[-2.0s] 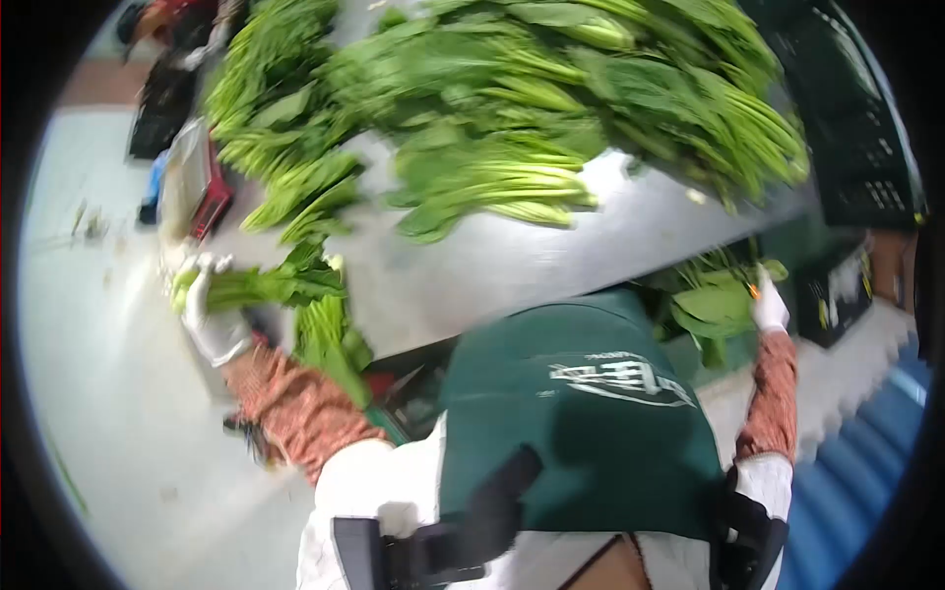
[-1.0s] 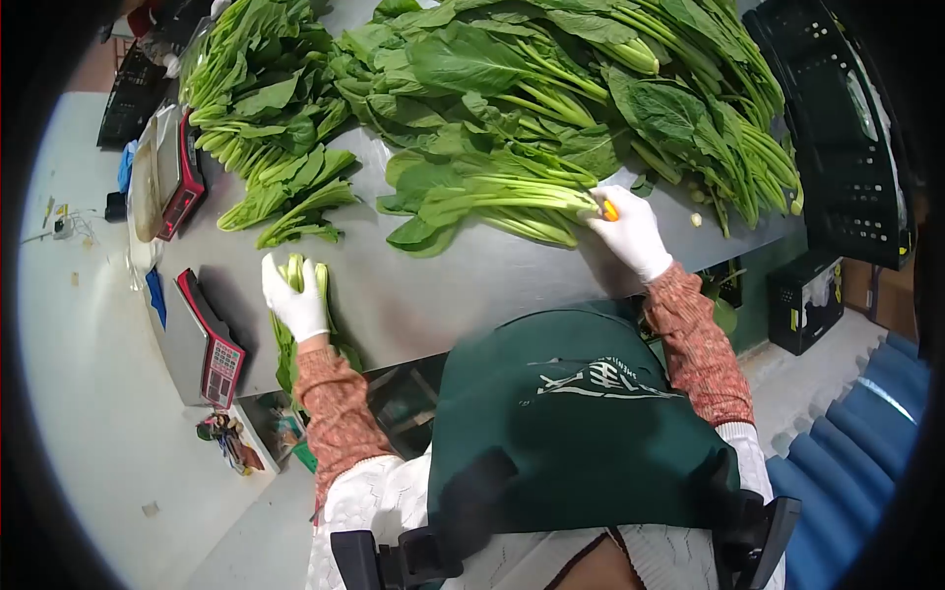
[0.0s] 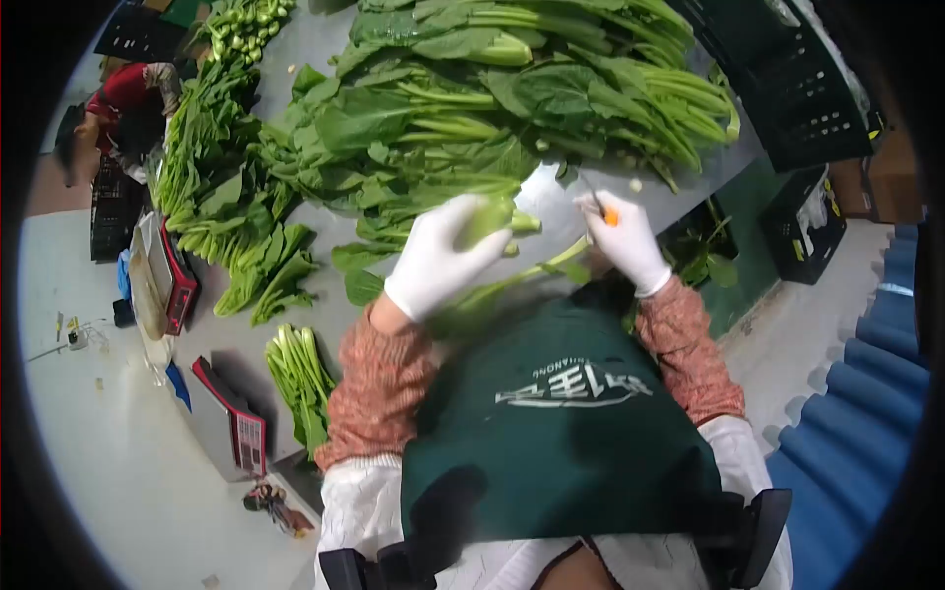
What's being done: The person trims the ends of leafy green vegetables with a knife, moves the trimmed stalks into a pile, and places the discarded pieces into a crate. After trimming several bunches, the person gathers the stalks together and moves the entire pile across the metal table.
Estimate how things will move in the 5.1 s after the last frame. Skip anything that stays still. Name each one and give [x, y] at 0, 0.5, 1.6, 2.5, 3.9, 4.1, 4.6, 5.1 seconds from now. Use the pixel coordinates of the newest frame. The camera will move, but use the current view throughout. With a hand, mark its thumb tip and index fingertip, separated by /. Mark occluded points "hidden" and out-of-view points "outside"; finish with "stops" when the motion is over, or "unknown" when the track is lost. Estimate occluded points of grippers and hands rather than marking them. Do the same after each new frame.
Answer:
orange utility knife: [607, 214] [557, 257] [518, 232] [544, 215] [555, 238] [527, 223] [530, 224] [593, 228]
bunch of thick-stemmed leafy greens: [480, 224] [481, 272] [398, 291] [454, 273] [332, 304] [336, 297] [315, 306] [306, 314]
leafy green stalk with thin stems: hidden hidden hidden hidden [438, 210] [438, 210] [444, 212] [466, 181]
left hand: [507, 234]/[502, 214] [486, 287]/[496, 260] [447, 272]/[436, 241] [478, 254]/[467, 210] [248, 300]/[248, 286] [251, 290]/[247, 271] [266, 286]/[263, 271] [273, 293]/[267, 284]
right hand: [580, 213]/[571, 192] [538, 273]/[541, 259] [485, 249]/[492, 235] [498, 249]/[483, 217] [545, 243]/[535, 219] [525, 225]/[520, 201] [526, 229]/[525, 207] [559, 218]/[556, 220]

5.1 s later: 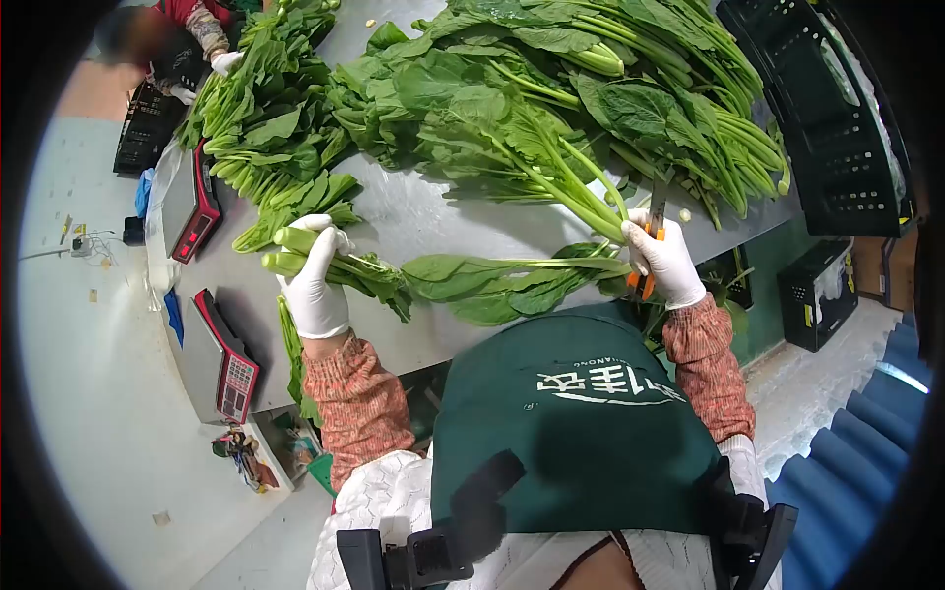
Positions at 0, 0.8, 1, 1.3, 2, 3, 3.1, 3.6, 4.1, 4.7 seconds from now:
orange utility knife: [653, 243] [571, 198] [601, 223] [563, 140] [568, 128] [554, 145] [569, 142] [645, 219] [653, 221] [641, 198]
bunch of thick-stemmed leafy greens: [340, 265] [334, 248] [319, 257] [342, 223] [356, 238] [359, 252] [356, 255] [455, 257] [537, 244] [522, 235]
leafy green stalk with thin stems: [546, 170] [507, 256] [507, 256] [507, 256] [507, 256] [507, 256] [507, 256] hidden hidden hidden
small leafy green stalk: [509, 189] [510, 183] [519, 230] [530, 223] [530, 223] [530, 223] [530, 223] [530, 223] hidden hidden
large broad-leafed green stalk: [472, 91] [472, 91] [472, 91] [472, 91] [494, 105] [483, 97] [493, 88] [530, 139] [495, 206] [482, 205]
left hand: [328, 231]/[322, 220] [339, 221]/[333, 211] [328, 229]/[320, 219] [360, 200]/[352, 190] [382, 212]/[374, 201] [393, 236]/[385, 225] [389, 238]/[381, 227] [486, 244]/[490, 220] [575, 246]/[594, 205] [558, 243]/[575, 203]
right hand: [625, 226]/[619, 228] [570, 197]/[563, 175] [589, 232]/[577, 210] [564, 141]/[563, 120] [553, 135]/[564, 124] [539, 152]/[554, 137] [544, 149]/[556, 139] [626, 197]/[618, 205] [615, 223]/[615, 234] [603, 201]/[607, 222]

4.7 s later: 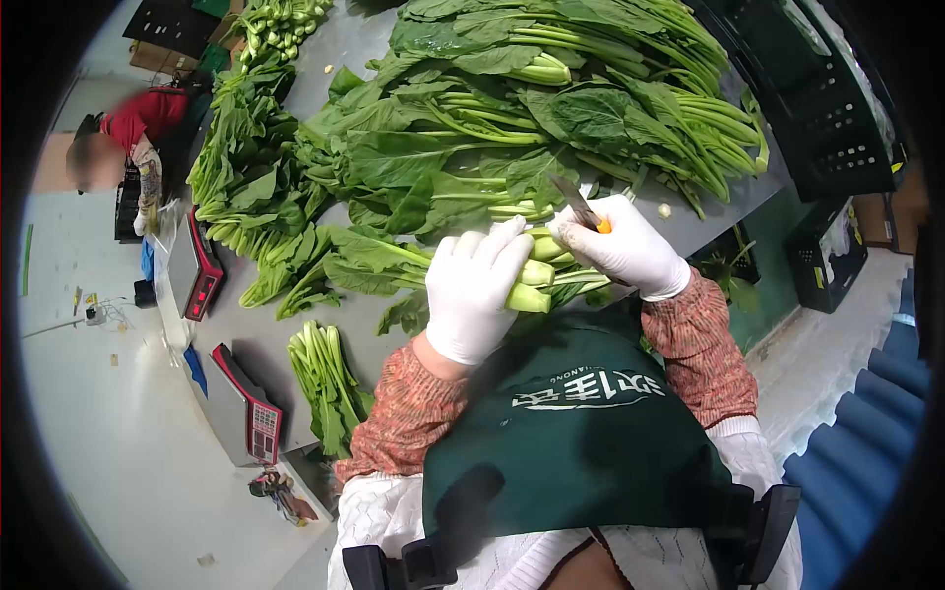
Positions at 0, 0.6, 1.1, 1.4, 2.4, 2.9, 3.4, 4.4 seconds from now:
orange utility knife: [594, 220] [585, 246] [603, 250] [556, 251] [614, 213] [605, 218] [586, 221] [549, 210]
bunch of thick-stemmed leafy greens: [480, 277] [504, 252] [457, 257] [486, 277] [291, 314] [237, 412] [295, 420] [302, 391]
large broad-leafed green stalk: [436, 258] [507, 231] [467, 228] [488, 246] [290, 292] hidden hidden hidden
left hand: [519, 277]/[525, 239] [503, 252]/[509, 225] [458, 242]/[450, 219] [482, 255]/[476, 232] [217, 331]/[212, 311] [227, 373]/[212, 384] [308, 326]/[272, 354] [486, 278]/[476, 250]
right hand: [554, 231]/[563, 249] [567, 233]/[562, 202] [584, 247]/[585, 250] [519, 259]/[514, 223] [595, 214]/[590, 190] [585, 219]/[579, 199] [569, 224]/[559, 206] [546, 219]/[540, 197]

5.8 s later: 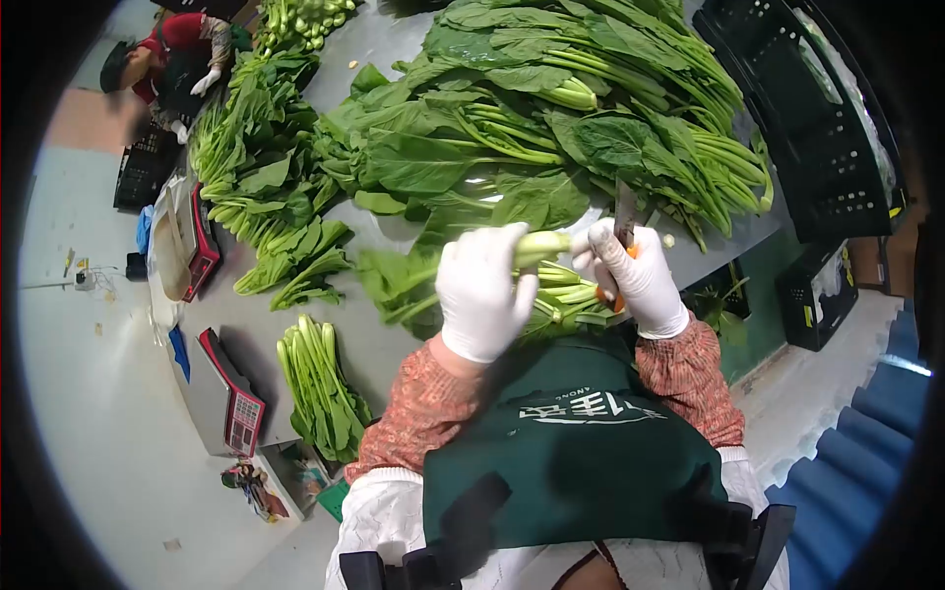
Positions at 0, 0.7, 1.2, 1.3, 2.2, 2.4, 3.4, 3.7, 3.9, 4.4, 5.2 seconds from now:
orange utility knife: [625, 248] [594, 290] [632, 254] [631, 255] [569, 273] [593, 281] [699, 289] [692, 304] [634, 292] [642, 295] [636, 150]
thick-stemmed leafy green stalk: [487, 254] [527, 281] [381, 257] [359, 271] [465, 231] [346, 254] [623, 314] [578, 294] [567, 297] [553, 301] [340, 267]
slender leafy green stalk: hidden hidden hidden hidden [499, 143] [499, 143] [638, 204] [588, 266] [579, 262] [568, 277] [314, 253]
left hand: [521, 271]/[525, 228] [546, 293]/[534, 266] [388, 219]/[385, 200] [306, 216]/[316, 198] [449, 236]/[437, 209] [351, 231]/[339, 215] [609, 296]/[654, 265] [590, 291]/[603, 264] [583, 293]/[582, 267] [567, 305]/[579, 266] [346, 233]/[323, 230]
right hand: [581, 240]/[573, 256] [557, 302]/[543, 255] [598, 252]/[600, 258] [600, 250]/[600, 255] [546, 276]/[543, 253] [584, 283]/[581, 262] [666, 291]/[676, 266] [653, 297]/[653, 267] [618, 281]/[619, 256] [593, 305]/[585, 265] [619, 151]/[627, 128]

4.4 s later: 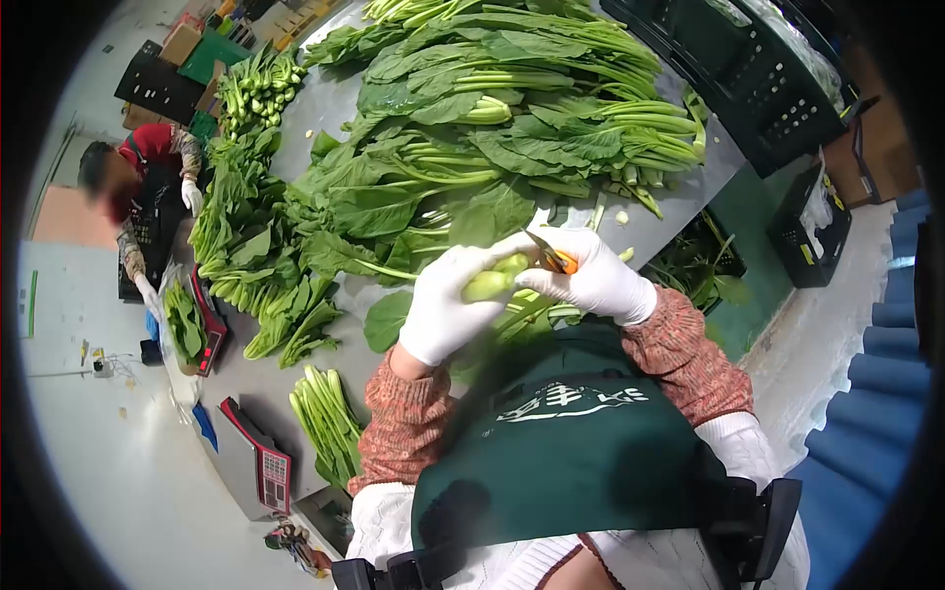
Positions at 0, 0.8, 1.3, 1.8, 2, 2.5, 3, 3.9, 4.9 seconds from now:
orange utility knife: [561, 260] [548, 140] [486, 122] [494, 173] [507, 204] [535, 234] [568, 215] [564, 230] [579, 214]
thick-stemmed leafy green stalk: [484, 288] [292, 264] [307, 280] [379, 285] [426, 263] [436, 272] [422, 284] [387, 288] [317, 317]
slender leafy green stalk: [505, 267] [294, 296] [324, 302] [410, 281] [457, 259] hidden hidden hidden hidden
leafy green stalk with wide pale base: [464, 111] [464, 111] [444, 117] [396, 174] [408, 226] [459, 242] [447, 253] [420, 259] [345, 294]
left hand: [504, 289]/[503, 253] [308, 269]/[290, 270] [341, 277]/[330, 278] [404, 273]/[391, 252] [436, 267]/[429, 212] [462, 274]/[437, 238] [452, 274]/[435, 237] [428, 281]/[418, 250] [344, 317]/[324, 298]
right hand: [517, 281]/[500, 248] [532, 146]/[535, 124] [483, 132]/[494, 108] [463, 203]/[477, 184] [469, 241]/[474, 206] [509, 231]/[496, 198] [547, 223]/[538, 201] [516, 253]/[522, 231] [537, 219]/[533, 211]

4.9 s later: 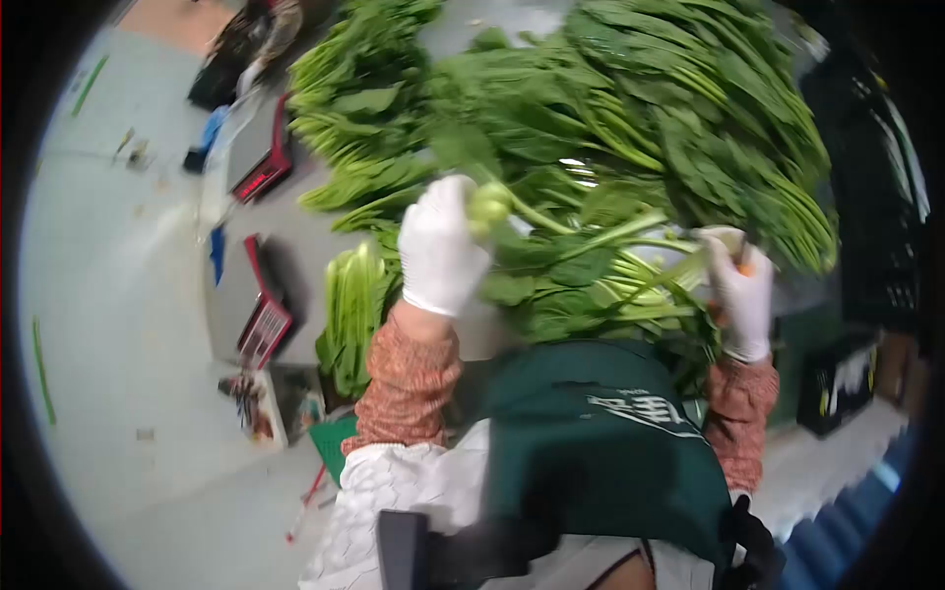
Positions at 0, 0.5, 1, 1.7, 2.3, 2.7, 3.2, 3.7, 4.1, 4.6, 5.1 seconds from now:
orange utility knife: [743, 265] [723, 260] [705, 291] [691, 301] [686, 301] [682, 299] [608, 287] [643, 281] [722, 358] [780, 382] [833, 254]
thick-stemmed leafy green stalk: [480, 218] [278, 300] [290, 283] [312, 254] [312, 254] [312, 254] hidden hidden hidden hidden hidden
leafy green stalk with wide pale base: [490, 202] [288, 264] hidden hidden hidden hidden hidden hidden hidden hidden hidden
thin bunch of trimmed greens: [376, 214] [376, 214] [380, 210] [354, 146] [347, 158] hidden hidden hidden hidden hidden hidden
pale leafy bunch of trimmed greens: [359, 184] [359, 184] [359, 184] [359, 184] [343, 201] [364, 138] stops
heap of loose leaves and stems: [598, 288] [598, 288] [598, 288] [598, 288] [598, 288] [598, 288] [543, 280] [558, 272] [699, 318] [831, 352] [831, 352]
left hand: [469, 224]/[464, 193] [306, 267]/[284, 267] [353, 222]/[341, 205] [310, 165]/[303, 143] [293, 195]/[294, 177] [335, 181]/[321, 165] [383, 195]/[371, 199] [492, 277]/[476, 235] [650, 330]/[649, 287] [756, 353]/[772, 317] [767, 339]/[774, 314]
right hand: [708, 245]/[705, 234] [698, 246]/[701, 223] [686, 288]/[689, 261] [674, 294]/[678, 269] [670, 300]/[673, 272] [665, 295]/[668, 267] [597, 295]/[611, 239] [594, 260]/[600, 242] [702, 344]/[712, 332] [778, 383]/[788, 372] [832, 254]/[845, 243]

